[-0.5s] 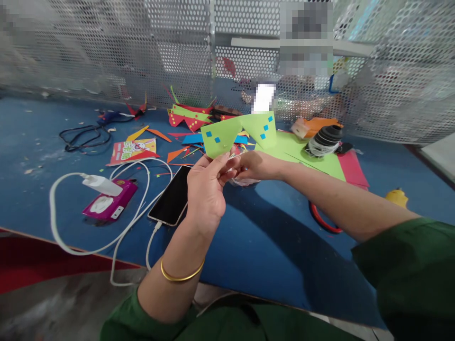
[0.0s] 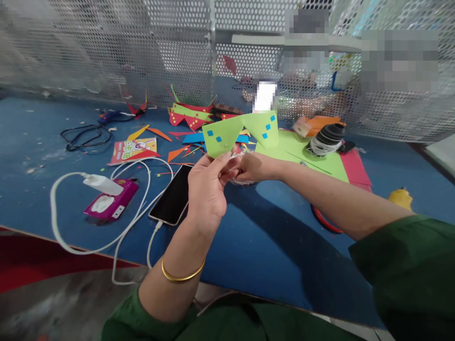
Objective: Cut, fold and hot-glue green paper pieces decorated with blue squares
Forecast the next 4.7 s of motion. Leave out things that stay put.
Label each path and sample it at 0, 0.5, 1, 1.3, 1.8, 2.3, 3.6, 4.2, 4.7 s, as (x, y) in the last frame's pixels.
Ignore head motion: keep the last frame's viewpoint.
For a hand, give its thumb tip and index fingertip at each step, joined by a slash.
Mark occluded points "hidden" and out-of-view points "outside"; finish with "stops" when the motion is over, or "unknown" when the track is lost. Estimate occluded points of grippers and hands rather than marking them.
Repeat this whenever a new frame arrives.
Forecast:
green paper glasses with blue squares: (240, 129) (241, 128) (242, 127) (242, 127) (242, 127) (241, 127) (256, 142) (302, 175) (317, 185)
small blue paper square: hidden hidden hidden hidden hidden hidden (268, 185) (317, 181) (315, 187)
left hand: (233, 151)/(229, 150) (234, 150)/(229, 149) (234, 149)/(229, 148) (234, 150)/(229, 147) (234, 149)/(229, 147) (234, 150)/(228, 148) (249, 159)/(244, 155) (294, 190)/(289, 187) (304, 192)/(280, 190)
right hand: (240, 178)/(237, 181) (237, 177)/(238, 177) (240, 169)/(239, 170) (236, 173)/(238, 175) (240, 168)/(240, 171) (236, 173)/(236, 175) (270, 184)/(268, 188) (324, 181)/(320, 185) (320, 188)/(314, 190)

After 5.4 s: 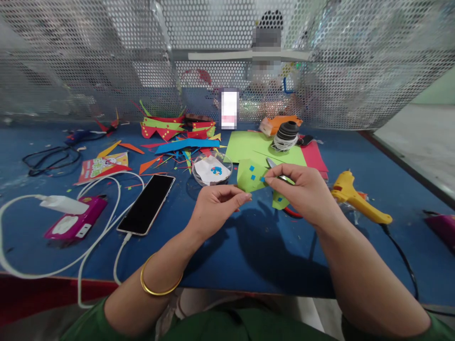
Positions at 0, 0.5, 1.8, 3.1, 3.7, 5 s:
green paper glasses with blue squares: (259, 176) (249, 173) (246, 169) (250, 178) (247, 176) (251, 180)
small blue paper square: (262, 179) (257, 182) (246, 185) (255, 183) (247, 188) (248, 190)
left hand: (252, 194)/(251, 200) (251, 189)/(252, 191) (246, 188)/(243, 191) (248, 185)/(248, 191) (249, 186)/(248, 192) (250, 191)/(249, 193)
right hand: (267, 180)/(266, 182) (261, 179)/(261, 183) (256, 182)/(252, 185) (260, 182)/(260, 187) (253, 187)/(252, 189) (253, 188)/(257, 174)

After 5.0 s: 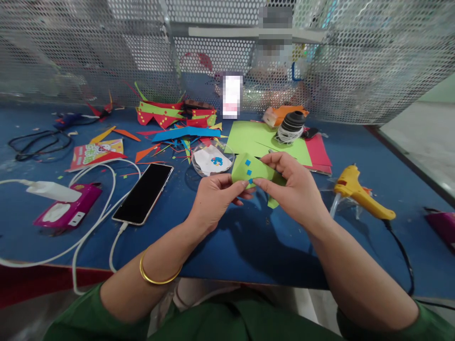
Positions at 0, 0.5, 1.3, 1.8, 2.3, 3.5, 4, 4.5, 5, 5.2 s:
green paper glasses with blue squares: (255, 170) (256, 173) (254, 176) (249, 168) (249, 169) (251, 170) (255, 170) (255, 175) (255, 175) (252, 181)
left hand: (253, 182)/(252, 185) (253, 182)/(253, 186) (252, 183)/(252, 186) (248, 176)/(248, 183) (249, 177)/(250, 183) (249, 177)/(251, 182) (248, 175)/(251, 179) (254, 179)/(250, 183) (250, 174)/(250, 178) (248, 173)/(245, 175)
right hand: (256, 179)/(261, 164) (257, 178)/(260, 169) (255, 180)/(257, 171) (253, 176)/(255, 176) (255, 177)/(252, 179) (255, 175)/(250, 180) (269, 165)/(265, 153) (264, 169)/(263, 163) (264, 169)/(264, 164) (258, 174)/(258, 170)

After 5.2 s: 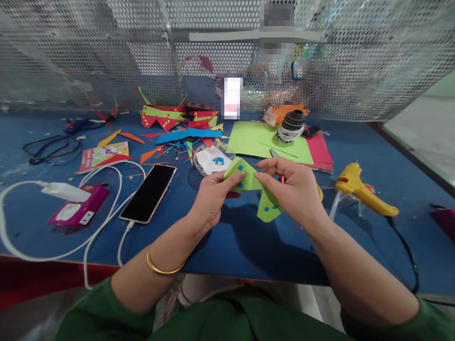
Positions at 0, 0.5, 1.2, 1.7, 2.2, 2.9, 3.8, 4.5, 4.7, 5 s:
green paper glasses with blue squares: (252, 179) (252, 176) (240, 147) (248, 151) (248, 150) (247, 152) (250, 160) (156, 113) (158, 115) (162, 115)
left hand: (248, 172)/(246, 174) (239, 162)/(241, 167) (222, 157)/(221, 159) (232, 162)/(230, 163) (230, 159)/(231, 163) (234, 161)/(230, 168) (235, 163)/(238, 161) (148, 113)/(152, 112) (152, 121)/(155, 119) (154, 118)/(154, 114)
right hand: (258, 172)/(258, 168) (258, 172)/(258, 168) (273, 153)/(273, 150) (264, 161)/(268, 152) (266, 159)/(268, 152) (262, 163)/(268, 156) (258, 166)/(267, 147) (275, 190)/(275, 176) (270, 192)/(268, 180) (266, 192)/(262, 183)

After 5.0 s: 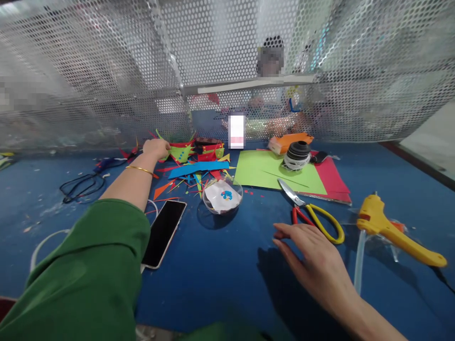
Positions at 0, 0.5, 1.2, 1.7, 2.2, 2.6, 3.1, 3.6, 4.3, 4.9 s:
green paper glasses with blue squares: (176, 152) (180, 151) (178, 151) (178, 152) (173, 152) (163, 166) stops
angular green paper offcut: (277, 164) (277, 164) (277, 164) (277, 164) (277, 164) (277, 164) (274, 161) (272, 161) (308, 204) (286, 308)
black and white jar: (297, 156) (297, 156) (297, 156) (297, 156) (297, 156) (297, 156) (295, 154) (305, 153) (309, 159) (313, 166)
left hand: (170, 155)/(170, 151) (178, 155)/(174, 146) (167, 148)/(166, 142) (175, 156)/(173, 150) (174, 147)/(164, 148) (232, 154)/(232, 153) (264, 165)/(256, 159) (255, 148)/(249, 144) (253, 168)/(248, 165) (284, 296)/(272, 277)
right hand: (280, 238)/(274, 229) (277, 240)/(273, 234) (275, 242)/(269, 238) (274, 243)/(267, 239) (274, 241)/(268, 237) (314, 196)/(310, 184) (290, 156)/(297, 142) (300, 153)/(308, 142) (327, 176)/(321, 172) (342, 284)/(331, 268)

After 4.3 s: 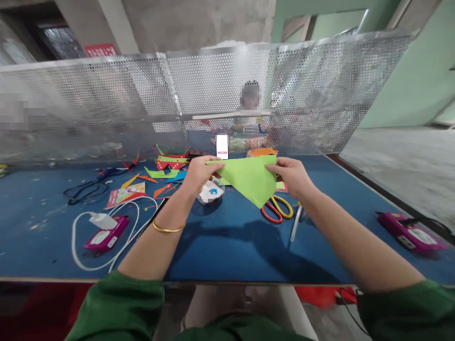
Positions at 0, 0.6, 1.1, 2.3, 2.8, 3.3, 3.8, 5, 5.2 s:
angular green paper offcut: (250, 177) (239, 229) (231, 237) (208, 229) (208, 202) (213, 201) (219, 205) stops
scissors with red and yellow handles: (274, 205) (274, 205) (274, 205) (267, 198) (282, 196) (290, 235) (284, 237) (282, 242) (282, 242)
left hand: (226, 164)/(224, 164) (241, 230)/(238, 228) (233, 243)/(229, 240) (214, 229)/(209, 223) (216, 203)/(212, 198) (219, 203)/(215, 197) (224, 207)/(220, 202) stops
right hand: (263, 166)/(265, 166) (269, 217)/(269, 217) (258, 234)/(259, 236) (273, 214)/(272, 206) (276, 209)/(276, 191) (280, 246)/(276, 224) (273, 248)/(269, 226) (273, 253)/(267, 232) (273, 253)/(268, 232)

